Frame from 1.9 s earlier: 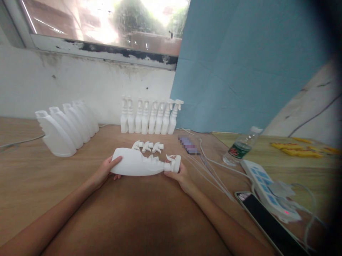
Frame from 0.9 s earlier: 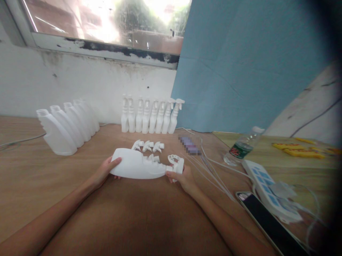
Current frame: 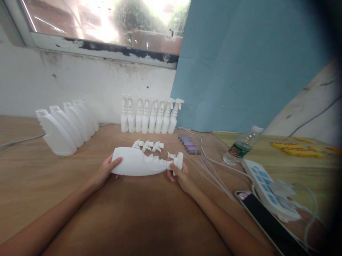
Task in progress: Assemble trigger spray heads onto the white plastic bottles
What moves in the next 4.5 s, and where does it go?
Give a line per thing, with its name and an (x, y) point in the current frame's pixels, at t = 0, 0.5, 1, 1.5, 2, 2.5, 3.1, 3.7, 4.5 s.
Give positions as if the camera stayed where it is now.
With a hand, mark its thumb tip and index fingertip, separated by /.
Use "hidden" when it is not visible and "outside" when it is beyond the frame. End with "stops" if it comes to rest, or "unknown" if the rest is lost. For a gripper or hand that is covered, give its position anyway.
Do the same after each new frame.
white plastic bottle: (137, 163) (138, 166) (139, 159) (174, 131) stops
white trigger spray head: (178, 161) (178, 167) (180, 152) (211, 115) (185, 108) stops
white trigger spray head: hidden hidden hidden (138, 160) (140, 159) (139, 160) (146, 176) (150, 173) (149, 173)
small white ring gasket: hidden hidden hidden hidden hidden hidden (175, 157) (153, 165) hidden
left hand: (123, 157)/(125, 159) (124, 158)/(126, 167) (127, 166)/(123, 156) (135, 172)/(136, 156) (136, 176)/(143, 165) (135, 178)/(138, 169) (140, 174)/(144, 173) (144, 172)/(146, 172) (146, 179)/(151, 171)
right hand: (171, 164)/(169, 161) (169, 171)/(165, 164) (174, 157)/(169, 160) (175, 138)/(187, 126) (175, 129)/(182, 119) (178, 131)/(185, 121) (175, 157)/(170, 154) (159, 167)/(153, 164) (151, 179)/(148, 172)

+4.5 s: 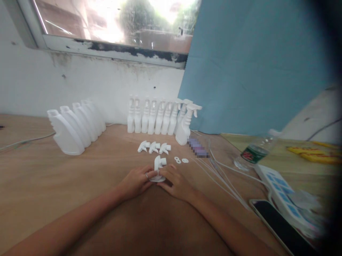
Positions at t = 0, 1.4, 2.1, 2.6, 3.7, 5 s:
white trigger spray head: (157, 177) (156, 178) (156, 177) (156, 178) (155, 181) (201, 154)
thin translucent dip tube: hidden (200, 165) (202, 167) (190, 142) (168, 159) (179, 152)
right hand: (159, 183)/(157, 176) (196, 160)/(195, 162) (203, 147)/(201, 142) (174, 154)/(171, 158) (155, 172)/(158, 178) (204, 151)/(202, 156)

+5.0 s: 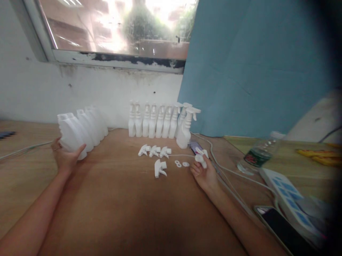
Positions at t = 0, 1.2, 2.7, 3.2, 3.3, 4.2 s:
white trigger spray head: (201, 157) (196, 159) (181, 172) stops
white plastic bottle: hidden (130, 158) (146, 175) stops
thin translucent dip tube: (179, 155) (172, 157) hidden hidden hidden hidden
right hand: (204, 154)/(201, 159) (191, 160)/(189, 160) (171, 180)/(177, 166) (172, 175)/(175, 167) (172, 178)/(175, 167) (172, 176)/(173, 173)

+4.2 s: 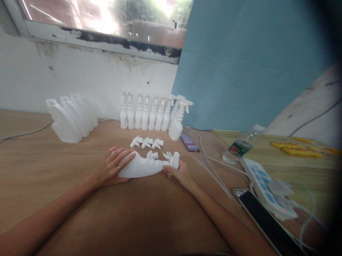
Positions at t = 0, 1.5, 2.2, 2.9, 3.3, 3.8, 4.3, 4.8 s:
white trigger spray head: (174, 161) (194, 133) (181, 100) (177, 100) stops
white plastic bottle: (138, 166) (159, 138) (168, 125) stops
white trigger spray head: (136, 142) (136, 142) (136, 142) (132, 146) (129, 149) (141, 173) (141, 173) (144, 177)
small white ring gasket: hidden hidden hidden hidden (169, 157) (147, 171) (146, 171) hidden
left hand: (130, 174)/(134, 155) (144, 143)/(148, 130) (170, 129)/(164, 125) (156, 136)/(153, 132) (134, 154)/(134, 145) (144, 180)/(146, 172) (145, 181)/(144, 170) (144, 182)/(148, 176)
right hand: (164, 166)/(164, 162) (187, 148)/(189, 138) (179, 157)/(174, 154) (178, 155)/(178, 156) (170, 159)/(168, 159) (152, 175)/(146, 173) (150, 178)/(146, 173) (150, 178)/(144, 177)

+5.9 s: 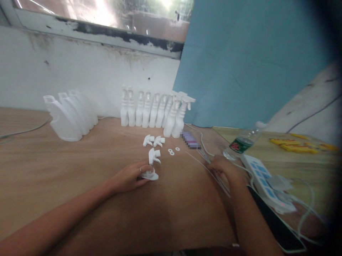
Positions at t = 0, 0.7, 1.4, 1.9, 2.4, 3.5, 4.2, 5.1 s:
thin translucent dip tube: hidden hidden (189, 160) (189, 160) (189, 160) (174, 154) (176, 144) (177, 153)
slim metal scissors: (207, 159) (203, 158) (206, 149) (206, 149) (208, 152) stops
right hand: (213, 169)/(214, 169) (205, 155)/(209, 164) (206, 151)/(211, 160) (207, 150)/(209, 155) (208, 157)/(212, 161) (168, 164)/(168, 164) (152, 163)/(155, 167) (151, 168)/(153, 172)

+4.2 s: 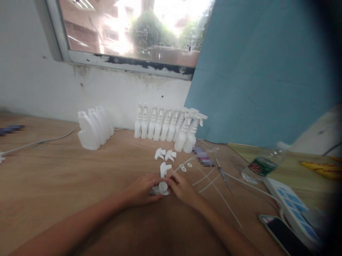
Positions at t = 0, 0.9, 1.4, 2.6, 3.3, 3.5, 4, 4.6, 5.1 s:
white trigger spray head: (161, 188) (160, 189) (160, 185) (202, 159) (205, 160) (206, 160) (200, 163) (195, 169) (195, 171)
white plastic bottle: (88, 133) (88, 133) (88, 133) (89, 129) (130, 147) (131, 148) (150, 160) (158, 168) (158, 170)
thin translucent dip tube: (188, 160) (189, 170) (158, 156) (171, 146) (173, 146) (174, 147) (181, 161) hidden hidden
left hand: (160, 197)/(167, 183) (161, 197)/(167, 185) (161, 188)/(159, 182) (101, 142)/(80, 130) (124, 157)/(121, 139) (123, 157)/(122, 140) (137, 167)/(143, 152) (144, 175)/(153, 160) (144, 177)/(153, 161)
right hand: (165, 178)/(167, 183) (163, 184)/(165, 188) (169, 189)/(164, 175) (205, 162)/(202, 157) (207, 162)/(204, 157) (207, 162)/(206, 159) (197, 167)/(198, 162) (189, 173)/(191, 163) (187, 172)/(188, 167)

